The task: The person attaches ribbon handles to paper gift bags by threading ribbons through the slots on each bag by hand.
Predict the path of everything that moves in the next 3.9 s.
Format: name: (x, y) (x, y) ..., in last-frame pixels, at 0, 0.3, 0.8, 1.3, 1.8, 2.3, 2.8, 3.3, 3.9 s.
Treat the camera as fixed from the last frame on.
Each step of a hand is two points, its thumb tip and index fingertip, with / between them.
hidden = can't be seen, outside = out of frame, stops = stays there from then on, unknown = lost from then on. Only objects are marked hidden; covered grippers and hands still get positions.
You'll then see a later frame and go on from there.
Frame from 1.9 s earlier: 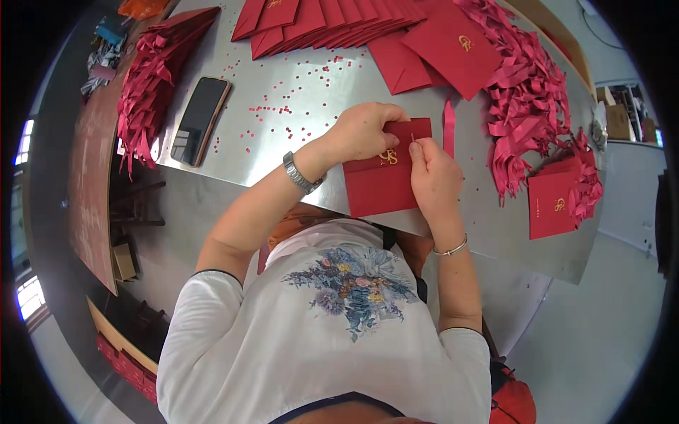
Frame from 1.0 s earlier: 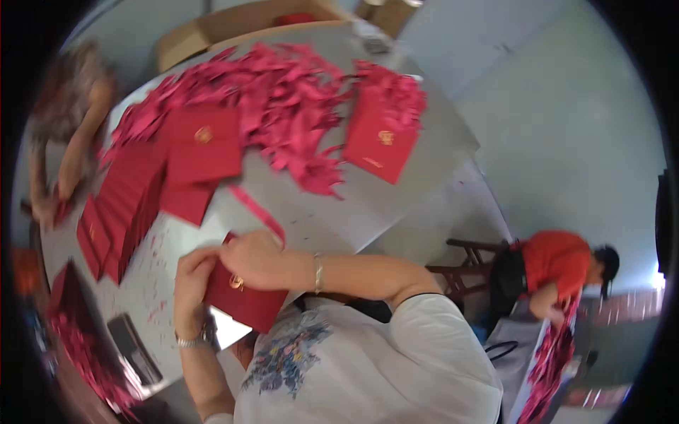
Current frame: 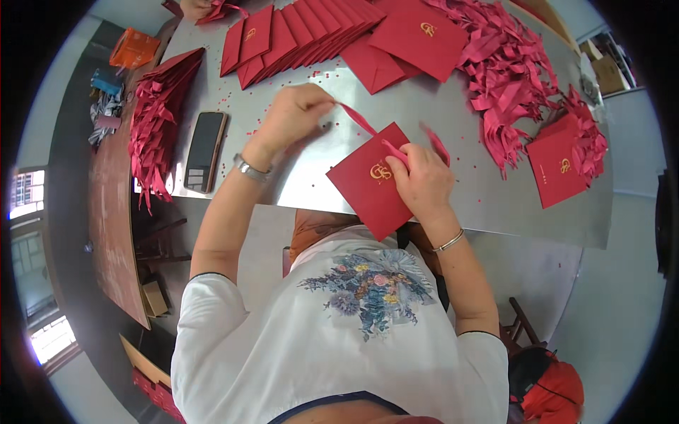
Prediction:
red paper gift bag with gold logo: (377, 182) (378, 183) (390, 182) (397, 181) (386, 193) (383, 193) (382, 195) (377, 198) (404, 152)
pink satin ribbon: (390, 146) (390, 146) (415, 161) (407, 164) (413, 155) (413, 154) (407, 153) (403, 151) (398, 137)
left hand: (333, 110)/(334, 106) (321, 128)/(319, 113) (346, 170)/(343, 159) (360, 149)/(360, 143) (362, 155)/(366, 150) (362, 158)/(367, 151) (358, 164)/(364, 157) (353, 165)/(363, 158) (354, 155)/(359, 147)
right hand: (389, 159)/(404, 154) (395, 158)/(403, 152) (456, 200)/(459, 182) (429, 259)/(421, 203) (385, 169)/(385, 169) (385, 170)/(388, 169) (384, 166)/(387, 162) (374, 166)/(381, 167) (365, 156)/(375, 163)

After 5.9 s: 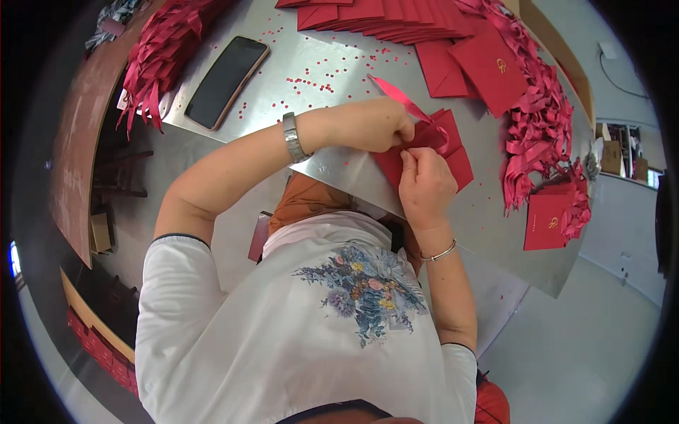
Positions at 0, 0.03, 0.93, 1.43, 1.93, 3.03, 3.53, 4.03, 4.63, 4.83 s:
red paper gift bag with gold logo: (435, 143) (436, 142) (421, 154) (415, 149) (421, 145) (414, 147) (447, 162) (408, 175) (398, 182) (401, 180)
pink satin ribbon: (441, 136) (443, 135) (444, 132) (399, 125) (376, 94) (449, 106) stops
pink satin ribbon: hidden hidden hidden hidden hidden (513, 185) (513, 185) (490, 161) (487, 150) (486, 148)
left hand: (393, 144)/(399, 144) (393, 144)/(398, 144) (378, 136)/(380, 132) (325, 84)/(326, 82) (385, 160)/(401, 134) (435, 129)/(448, 110) (396, 161)/(422, 165) (431, 153)/(444, 134) (424, 149)/(427, 140) (421, 147)/(422, 138)
right hand: (402, 153)/(411, 155) (401, 154)/(411, 155) (429, 169)/(437, 163) (402, 184)/(441, 152) (401, 183)/(434, 153) (492, 212)/(497, 199) (496, 206)/(504, 196) (440, 177)/(445, 172) (436, 153)/(437, 151) (436, 149)/(437, 148)

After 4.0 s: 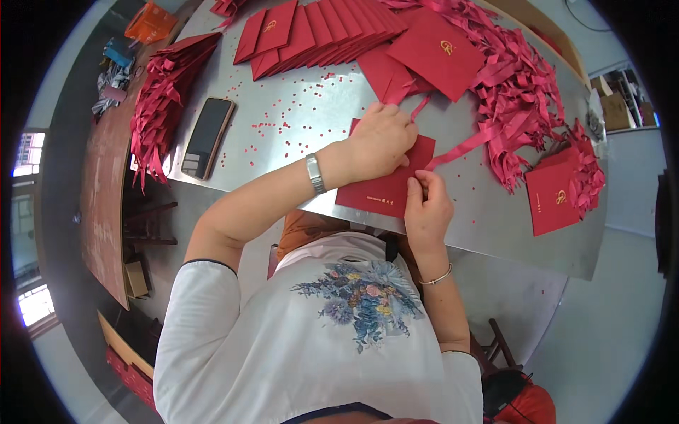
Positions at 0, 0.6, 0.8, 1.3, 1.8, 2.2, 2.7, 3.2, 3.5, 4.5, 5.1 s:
red paper gift bag with gold logo: (382, 185) (373, 194) (376, 192) (379, 193) (374, 191) (373, 193) (372, 179) (377, 177) (378, 169) (379, 187) (375, 195)
pink satin ribbon: (462, 149) (452, 139) (452, 138) (453, 136) (447, 133) (443, 133) (386, 146) (390, 146) (422, 170) (407, 146) (407, 148)
left hand: (401, 159)/(408, 136) (390, 156)/(394, 147) (387, 156)/(389, 146) (386, 154)/(386, 143) (381, 148)/(391, 143) (384, 148)/(391, 147) (319, 117)/(324, 112) (341, 172)/(334, 160) (341, 155)/(339, 142) (362, 159)/(369, 146) (360, 162)/(363, 153)
right hand: (413, 180)/(418, 174) (401, 158)/(402, 155) (401, 153)/(403, 152) (402, 152)/(403, 152) (393, 150)/(399, 141) (390, 158)/(399, 147) (390, 160)/(404, 138) (408, 166)/(417, 146) (452, 228)/(452, 204) (388, 163)/(387, 160) (375, 164)/(378, 166)

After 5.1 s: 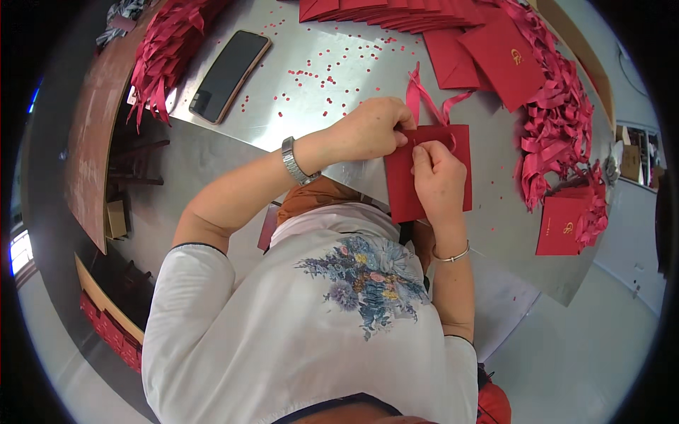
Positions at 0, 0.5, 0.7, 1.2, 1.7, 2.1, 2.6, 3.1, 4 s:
pink satin ribbon: (453, 140) (451, 132) (436, 109) (454, 129) (448, 126) (434, 110) stops
left hand: (401, 140)/(405, 131) (398, 141)/(403, 133) (397, 135)/(402, 127) (402, 134)/(407, 119) (398, 133)/(404, 120) (398, 134)/(406, 121) (398, 131)/(404, 119) (398, 126)/(405, 119) (393, 128)/(404, 119)
right hand: (416, 147)/(417, 149) (413, 147)/(418, 150) (414, 137)/(419, 142) (421, 140)/(424, 141) (414, 134)/(418, 139) (410, 136)/(415, 143) (416, 139)/(423, 140) (420, 143)/(422, 139) (410, 133)/(412, 128)

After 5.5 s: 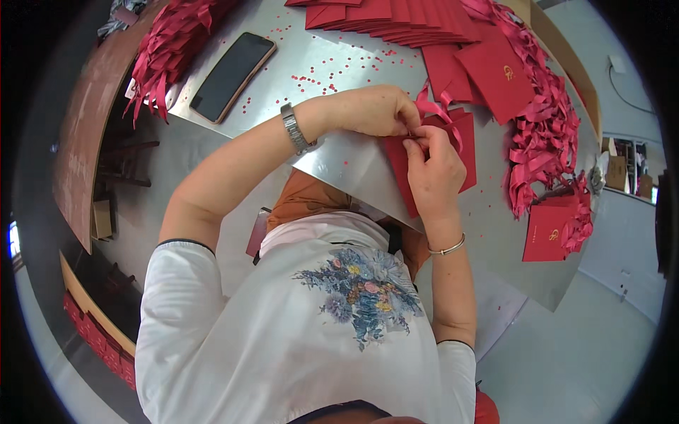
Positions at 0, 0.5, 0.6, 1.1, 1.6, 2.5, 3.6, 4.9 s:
red paper gift bag with gold logo: (414, 164) (432, 154) (430, 156) (425, 156) (425, 155) hidden (495, 234) (560, 216)
pink satin ribbon: (456, 134) (450, 139) (448, 141) (415, 136) (416, 130) (409, 126) (522, 225) (522, 225)
left hand: (403, 134)/(414, 135) (399, 128)/(402, 127) (396, 127)/(399, 124) (377, 61)/(379, 60) (400, 68)/(410, 57) (408, 88)/(408, 83) (507, 207)/(518, 183) (449, 177)/(459, 167)
right hand: (407, 140)/(418, 134) (411, 175)/(424, 161) (416, 184)/(443, 167) (409, 194)/(445, 163) (409, 196)/(444, 165) unknown

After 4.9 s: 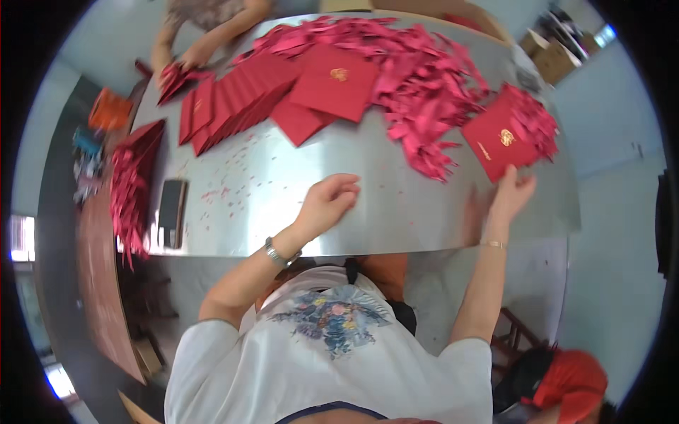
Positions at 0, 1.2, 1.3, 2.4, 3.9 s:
red paper gift bag with gold logo: (335, 83) (329, 190) (333, 190) (325, 215) (327, 230)
left hand: (350, 196)/(356, 181) (325, 169)/(323, 146) (325, 171)/(323, 149) (317, 188)/(313, 174) (314, 193)/(316, 180)
right hand: (507, 163)/(522, 165) (359, 207)/(351, 184) (365, 191)/(358, 169) (344, 188)/(345, 179) (319, 184)/(329, 187)

